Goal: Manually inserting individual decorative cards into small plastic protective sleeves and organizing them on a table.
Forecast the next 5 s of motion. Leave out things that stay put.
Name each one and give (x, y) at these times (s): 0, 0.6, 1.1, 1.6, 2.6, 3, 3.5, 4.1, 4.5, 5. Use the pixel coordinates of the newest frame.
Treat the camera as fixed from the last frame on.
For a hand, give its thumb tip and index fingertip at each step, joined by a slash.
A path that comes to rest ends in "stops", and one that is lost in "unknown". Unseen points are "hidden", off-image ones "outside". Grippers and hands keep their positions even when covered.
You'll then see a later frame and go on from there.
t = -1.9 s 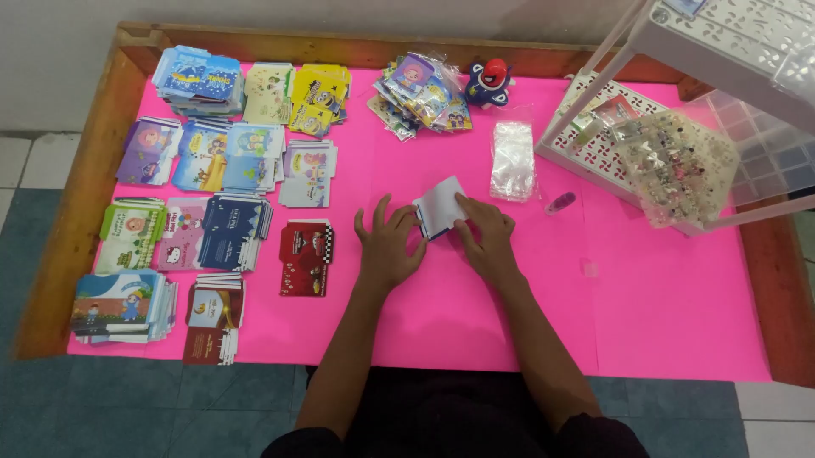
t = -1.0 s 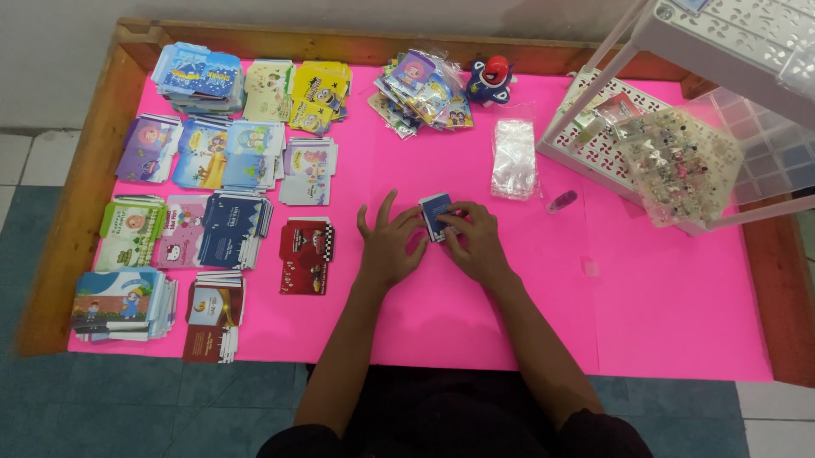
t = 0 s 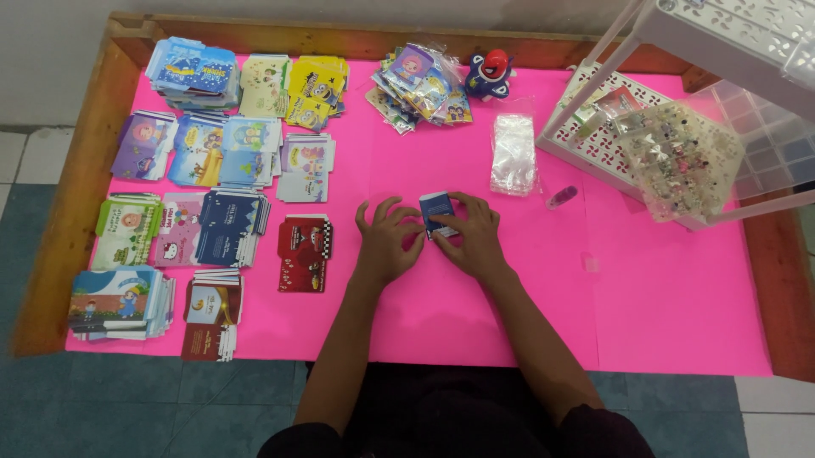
navy blue envelope card: (437, 214) (437, 215) (437, 215) (437, 215) (438, 215) (437, 215) (438, 210) (435, 208) (435, 238) (431, 227)
left hand: (422, 235)/(423, 232) (428, 231)/(423, 222) (428, 233)/(426, 220) (432, 233)/(426, 222) (431, 231)/(424, 221) (428, 235)/(423, 220) (427, 233)/(425, 217) (413, 221)/(409, 194) (422, 229)/(416, 201) (414, 222)/(409, 219)
right hand: (434, 235)/(430, 218) (434, 235)/(431, 219) (454, 229)/(444, 217) (456, 229)/(446, 217) (459, 233)/(451, 206) (460, 233)/(451, 198) (458, 243)/(454, 184) (447, 225)/(444, 211) (458, 212)/(450, 217) (570, 191)/(603, 186)

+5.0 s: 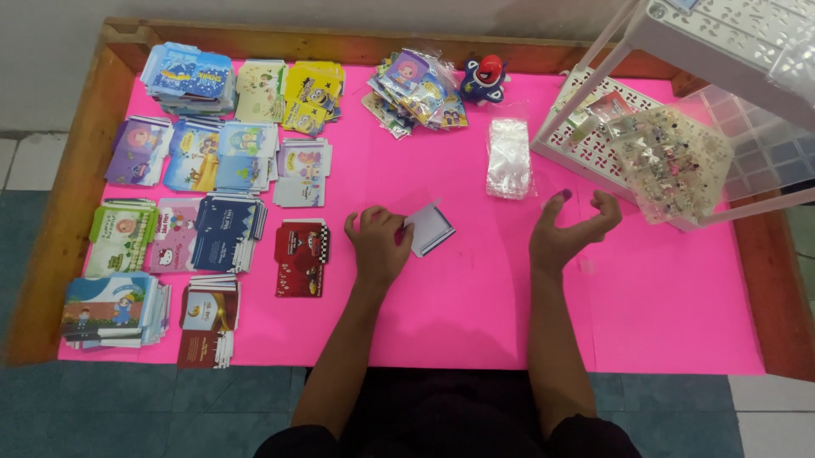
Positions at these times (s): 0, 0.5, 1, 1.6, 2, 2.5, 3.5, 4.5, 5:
small purple glue applicator: (560, 198) (534, 200) (454, 227) (444, 237) (454, 230) (459, 226) (459, 221) (493, 202) (577, 194)
left hand: (411, 225)/(406, 221) (403, 221)/(398, 219) (402, 222)/(400, 218) (402, 222)/(401, 219) (403, 221)/(401, 219) (405, 224)/(404, 220) (405, 224)/(403, 219) (412, 232)/(408, 211) (432, 245)/(430, 240)
right hand: (564, 193)/(596, 187) (524, 199)/(540, 191) (442, 230)/(443, 217) (430, 240)/(433, 229) (438, 233)/(442, 222) (446, 232)/(452, 216) (446, 222)/(454, 213) (497, 211)/(486, 192) (562, 197)/(580, 189)

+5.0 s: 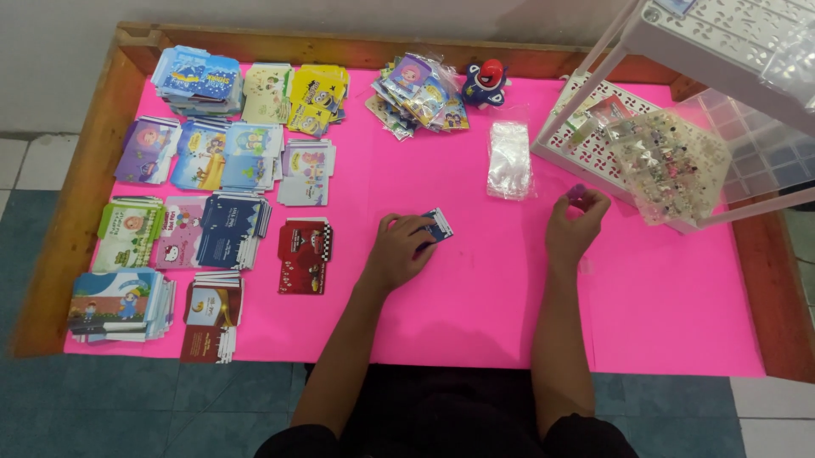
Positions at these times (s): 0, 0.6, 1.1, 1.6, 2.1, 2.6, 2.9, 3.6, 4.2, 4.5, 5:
navy blue envelope card: (432, 229) (426, 232) (426, 233) (418, 232) (424, 235) (415, 221) (422, 229) (423, 221) (423, 220) (424, 221) (430, 237)
clear plastic sleeve: hidden hidden hidden hidden hidden hidden hidden (511, 157) (509, 155) (508, 157) (449, 219)
left hand: (435, 247)/(433, 242) (430, 241)/(434, 236) (431, 240)/(430, 227) (418, 241)/(414, 223) (420, 242)/(418, 239) (425, 231)/(428, 248) (422, 234)/(426, 250) (424, 233)/(416, 241) (423, 233)/(417, 241) (424, 233)/(417, 242) (431, 243)/(429, 241)
right hand: (564, 200)/(582, 192) (548, 204)/(584, 186) (438, 236)/(437, 217) (439, 246)/(429, 215) (436, 245)/(433, 212) (418, 248)/(424, 211) (431, 240)/(430, 216) (484, 203)/(486, 186) (506, 190)/(506, 184) (512, 190)/(507, 186) (468, 215)/(457, 209)

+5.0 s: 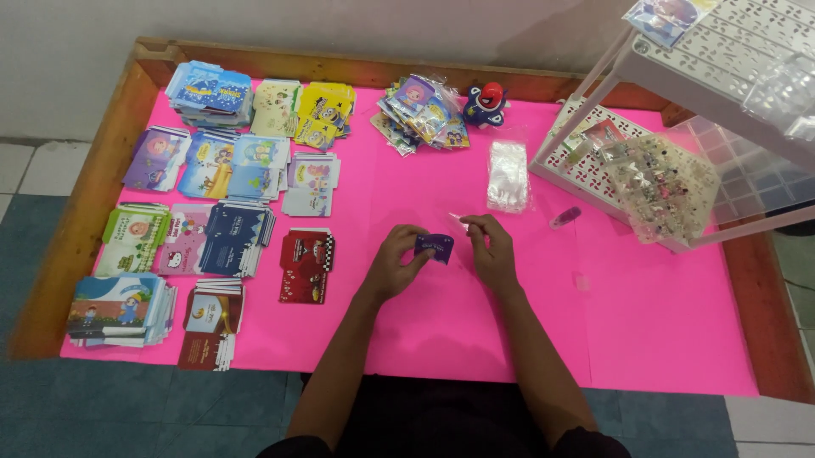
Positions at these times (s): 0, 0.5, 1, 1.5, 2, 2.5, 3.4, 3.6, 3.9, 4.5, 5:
navy blue envelope card: (433, 247) (436, 244) (445, 244) (432, 270) (450, 238) (436, 247) (447, 237) (471, 220) (464, 219) (439, 254) (442, 267)
clear plastic sleeve: (452, 229) (442, 234) (438, 230) (434, 233) (439, 243) (435, 239) (431, 242) (441, 248) (447, 254) (435, 245) (436, 247)
left hand: (434, 253)/(432, 251) (436, 249)/(431, 255) (419, 230)/(428, 235) (437, 243)/(434, 239) (420, 235)/(432, 234) (418, 234)/(426, 232) (420, 235)/(425, 235) (431, 242)/(434, 242) (440, 251)/(441, 249) (431, 240)/(428, 230) (430, 241)/(428, 225)
right hand: (470, 226)/(460, 221) (467, 230)/(461, 217) (454, 245)/(458, 250) (442, 266)/(443, 265) (463, 238)/(464, 243) (453, 246)/(449, 248) (459, 237)/(459, 242) (482, 227)/(479, 236) (475, 226)/(474, 238) (449, 251)/(453, 258) (451, 260)/(455, 266)

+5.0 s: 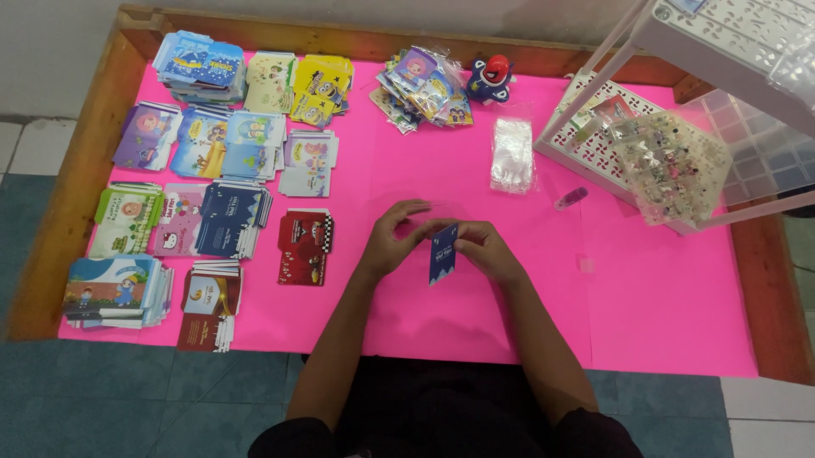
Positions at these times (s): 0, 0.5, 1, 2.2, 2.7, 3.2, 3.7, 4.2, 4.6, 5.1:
navy blue envelope card: (443, 253) (468, 209) (468, 204) (447, 227) (436, 241) (429, 232) (433, 87) (417, 75) (429, 77) (429, 77)
clear plastic sleeve: (437, 233) (438, 232) (447, 238) (442, 233) (437, 235) (430, 228) (438, 81) (421, 71) (432, 74) (432, 74)
left hand: (431, 226)/(429, 209) (428, 225)/(431, 220) (436, 235)/(439, 230) (432, 230)/(437, 225) (432, 228)/(436, 220) (422, 219)/(425, 209) (413, 214)/(421, 208) (412, 215)/(418, 210) (421, 219)/(421, 212) (424, 222)/(428, 215)
right hand: (452, 246)/(456, 252) (480, 211)/(476, 219) (477, 208)/(473, 216) (459, 219)/(460, 205) (437, 237)/(446, 221) (443, 239)/(450, 242) (448, 108)/(447, 109) (428, 103)/(451, 68) (459, 209)/(461, 186) (450, 228)/(446, 215)

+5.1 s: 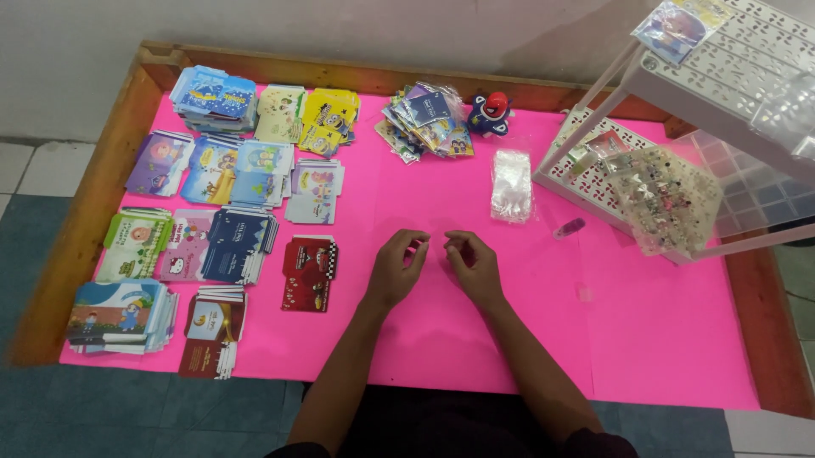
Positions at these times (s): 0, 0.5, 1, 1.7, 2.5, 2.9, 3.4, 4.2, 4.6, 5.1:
light blue envelope card with white back: (259, 173) (259, 173) (259, 168) (259, 168) (412, 255) (436, 246) (431, 234) stops
left hand: (425, 244)/(428, 238) (292, 180)/(283, 170) (277, 182)/(270, 181) (267, 185)/(261, 183) (410, 230)/(427, 214) (444, 225)/(448, 209) (433, 269)/(431, 261) (429, 260)/(432, 256) (427, 263)/(429, 256) (406, 261)/(423, 253)
right hand: (450, 250)/(445, 238) (449, 250)/(444, 238) (451, 252)/(445, 240) (451, 251)/(445, 240) (448, 254)/(462, 218) (460, 251)/(456, 248) (444, 268)/(445, 259) (443, 260)/(445, 257) (438, 262)/(443, 255) (455, 265)/(447, 250)

